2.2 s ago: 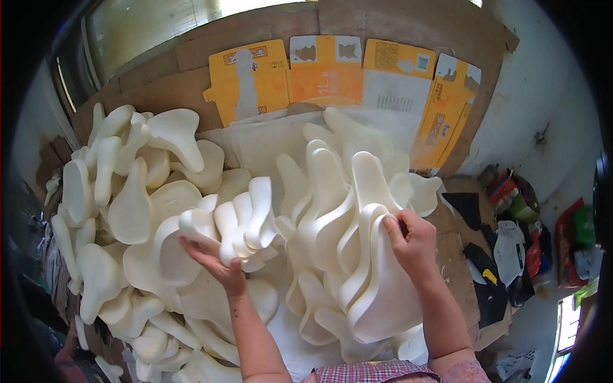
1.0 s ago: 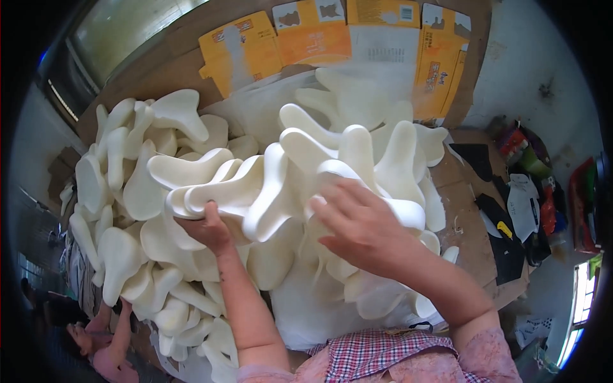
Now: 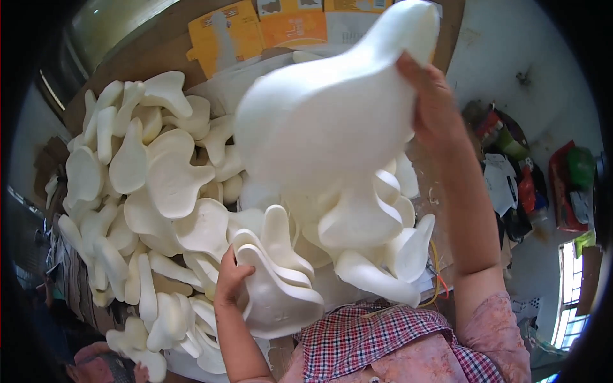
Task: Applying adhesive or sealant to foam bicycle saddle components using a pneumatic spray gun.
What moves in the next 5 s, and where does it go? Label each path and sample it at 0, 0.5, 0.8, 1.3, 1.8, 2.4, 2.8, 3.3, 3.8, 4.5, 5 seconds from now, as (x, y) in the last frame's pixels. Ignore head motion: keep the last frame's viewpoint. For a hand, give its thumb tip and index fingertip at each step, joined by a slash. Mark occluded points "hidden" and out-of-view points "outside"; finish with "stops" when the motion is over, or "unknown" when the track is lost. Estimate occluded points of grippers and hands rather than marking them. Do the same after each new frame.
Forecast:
bunch of white foam saddles: (273, 282) (271, 287) (269, 290) (266, 301) (277, 297) (283, 290) (279, 287) (282, 276) (283, 278) stops
white foam saddle: (330, 120) (319, 159) stops
white foam saddle: (412, 251) (412, 251) (412, 251) (413, 240) (447, 272) (457, 192) (434, 254) (441, 256) (469, 212) (394, 167) (405, 173)
white foam saddle: hidden hidden hidden hidden hidden hidden hidden (312, 283) (334, 256) (283, 293) (292, 305)
left hand: (248, 269)/(250, 249) (254, 282)/(232, 259) (261, 299)/(241, 285) (272, 313)/(250, 306) (297, 264)/(259, 251) (283, 296)/(260, 280) (290, 295)/(267, 271) (302, 263)/(277, 240) (332, 207)/(315, 200) (232, 254)/(228, 237) (250, 274)/(240, 256)
right hand: (397, 57)/(372, 60) (404, 196)/(404, 191) (423, 254)/(428, 250) (425, 239)/(428, 232) (446, 266)/(453, 246) (475, 191)/(476, 188) (446, 243)/(447, 237) (445, 234)/(443, 228) (481, 190)/(481, 186) (404, 140)/(408, 124) (433, 167)/(423, 154)

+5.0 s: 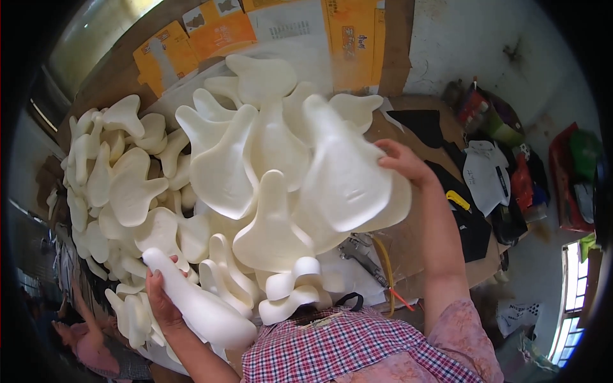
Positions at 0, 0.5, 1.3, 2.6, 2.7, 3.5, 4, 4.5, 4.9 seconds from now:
metal pneumatic spray gun: (364, 257) (364, 257) (405, 338) (268, 373) (269, 378) (275, 374) (270, 373) (257, 355) (231, 344)
white foam saddle: (345, 172) (394, 181) stops
white foam saddle: (203, 304) (209, 336) (184, 234) (158, 236) (158, 236) (158, 236) (180, 243) (121, 276) outside
white foam saddle: hidden hidden hidden (218, 275) (209, 267) (144, 259) hidden hidden hidden
left hand: (158, 272)/(161, 256) (172, 307)/(173, 287) (162, 255)/(151, 233) (198, 292)/(194, 281) (189, 283)/(183, 272) (135, 281)/(134, 278) (188, 248)/(165, 216) (140, 276)/(125, 265) (154, 377)/(163, 376)
right hand: (381, 164)/(375, 148) (393, 216)/(398, 210) (401, 344)/(409, 302) (291, 382)/(267, 349) outside/(266, 355) outside/(275, 354) outside/(271, 351) (277, 374)/(267, 335) (262, 358)/(241, 324)

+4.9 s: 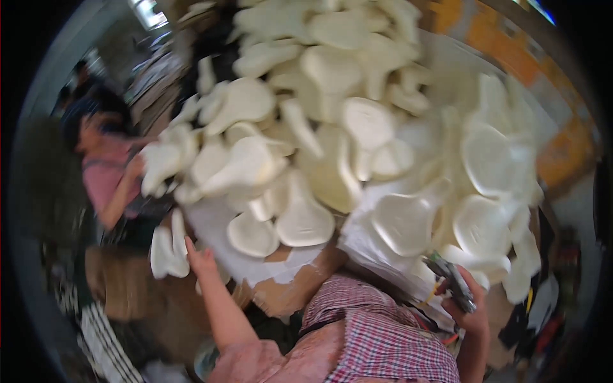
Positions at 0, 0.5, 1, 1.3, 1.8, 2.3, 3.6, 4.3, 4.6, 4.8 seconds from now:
metal pneumatic spray gun: (452, 282) (473, 345) (505, 356) (522, 360) (512, 360) outside outside outside (504, 376) (512, 359)
nested stack of white foam saddles: (474, 266) (474, 266) (474, 266) (474, 266) (474, 266) (478, 261) (484, 255) hidden hidden hidden
white foam saddle: (493, 158) (493, 158) (493, 158) (493, 158) (494, 91) (445, 87) (445, 87) hidden hidden hidden
white foam saddle: (406, 220) (411, 218) (379, 100) hidden hidden hidden hidden hidden hidden hidden
white foam saddle: hidden hidden hidden hidden hidden hidden (472, 215) (387, 124) (459, 201) (466, 246)
left hand: (194, 233)/(197, 237) (386, 204)/(393, 186) (355, 136)/(341, 123) (447, 140)/(436, 123) (447, 116)/(444, 109) (442, 255)/(458, 235) (455, 253)/(462, 240) (375, 156)/(371, 141) (441, 210)/(443, 197) (450, 237)/(454, 224)
right hand: (443, 308)/(452, 269) (448, 362)/(475, 330) (479, 373)/(510, 341) (505, 373)/(528, 348) (496, 374)/(518, 348) outside/(491, 375) outside outside/(488, 382) outside/(506, 366) (499, 371)/(514, 348)

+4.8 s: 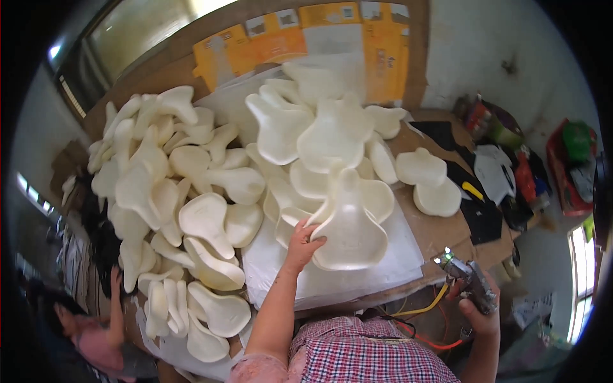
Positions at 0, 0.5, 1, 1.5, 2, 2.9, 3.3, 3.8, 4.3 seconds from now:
metal pneumatic spray gun: (470, 280) (408, 243) (352, 221) (440, 208) (455, 233) (486, 169) (494, 173) (471, 107) (458, 110)
white foam saddle: (347, 230) (331, 235) stops
white foam saddle: (239, 184) (239, 184) (244, 176) (135, 173) hidden hidden hidden hidden hidden
white foam saddle: (280, 130) (280, 130) (280, 130) (280, 130) (316, 130) (159, 140) hidden hidden hidden
white foam saddle: hidden hidden hidden hidden hidden (289, 124) (284, 129) (286, 130) (289, 79)
left hand: (321, 241)/(318, 226) (168, 281)/(156, 285) (245, 200)/(234, 190) (176, 206)/(177, 200) (282, 146)/(282, 144) (210, 126)/(211, 129) (333, 128)/(322, 133) (315, 143)/(311, 141) (276, 106)/(274, 104)
right hand: (462, 305)/(465, 267) (404, 264)/(402, 231) (351, 256)/(340, 207) (429, 242)/(445, 197) (443, 265)/(455, 221) (477, 189)/(486, 166) (497, 192)/(498, 165) (471, 121)/(469, 102) (462, 124)/(459, 107)

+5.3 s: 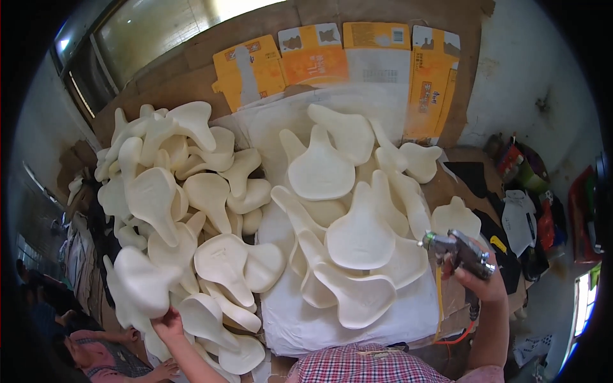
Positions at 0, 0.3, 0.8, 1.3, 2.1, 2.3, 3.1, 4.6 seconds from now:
metal pneumatic spray gun: (460, 252) (464, 241) (491, 174) (504, 161) (515, 235) (511, 268) (473, 298) (487, 371)
white foam saddle: (321, 170) (321, 170) (324, 168) (306, 129) hidden hidden hidden hidden
white foam saddle: hidden hidden hidden hidden (363, 155) (318, 161) hidden hidden
left hand: (150, 305)/(156, 296) (156, 293)/(169, 288) (309, 169)/(296, 162) (291, 151)/(293, 148) (345, 162)/(336, 160) (302, 165)/(301, 160) (347, 152)/(348, 150) (333, 236)/(326, 226)
right hand: (460, 273)/(453, 245) (459, 262)/(457, 230) (491, 195)/(485, 167) (501, 182)/(493, 158) (517, 266)/(515, 224) (511, 295)/(512, 251) (464, 310)/(461, 301) outside/(484, 356)

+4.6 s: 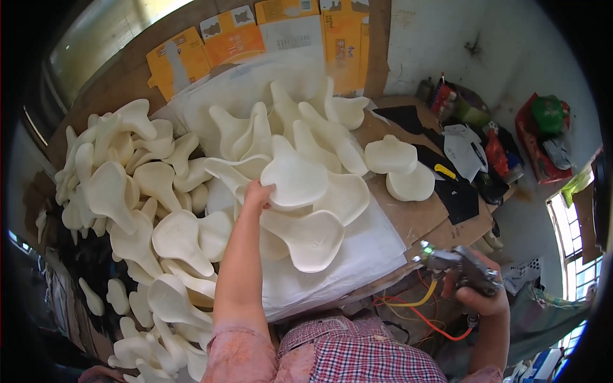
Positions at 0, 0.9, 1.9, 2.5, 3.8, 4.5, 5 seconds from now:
metal pneumatic spray gun: (462, 266) (432, 260) (410, 224) (359, 190) (385, 149) (350, 159) (330, 140)
white foam saddle: (308, 237) (242, 257) hidden hidden hidden hidden hidden
white foam saddle: hidden (276, 213) (276, 213) (239, 215) hidden hidden hidden
white foam saddle: hidden (253, 170) (253, 170) (253, 170) (246, 156) hidden hidden
white foam saddle: hidden (270, 141) (270, 141) (270, 141) (270, 141) (257, 160) (224, 166)
left hand: (270, 187)/(262, 181) (237, 276)/(234, 265) (202, 229)/(192, 225) (241, 232)/(237, 231) (221, 171)/(214, 167) (238, 173)/(234, 162) (211, 179)/(210, 171)
right hand: (458, 296)/(452, 252) (431, 292)/(426, 248) (405, 260)/(400, 213) (357, 228)/(347, 183) (377, 170)/(385, 146) (347, 178)/(346, 152) (328, 154)/(329, 131)

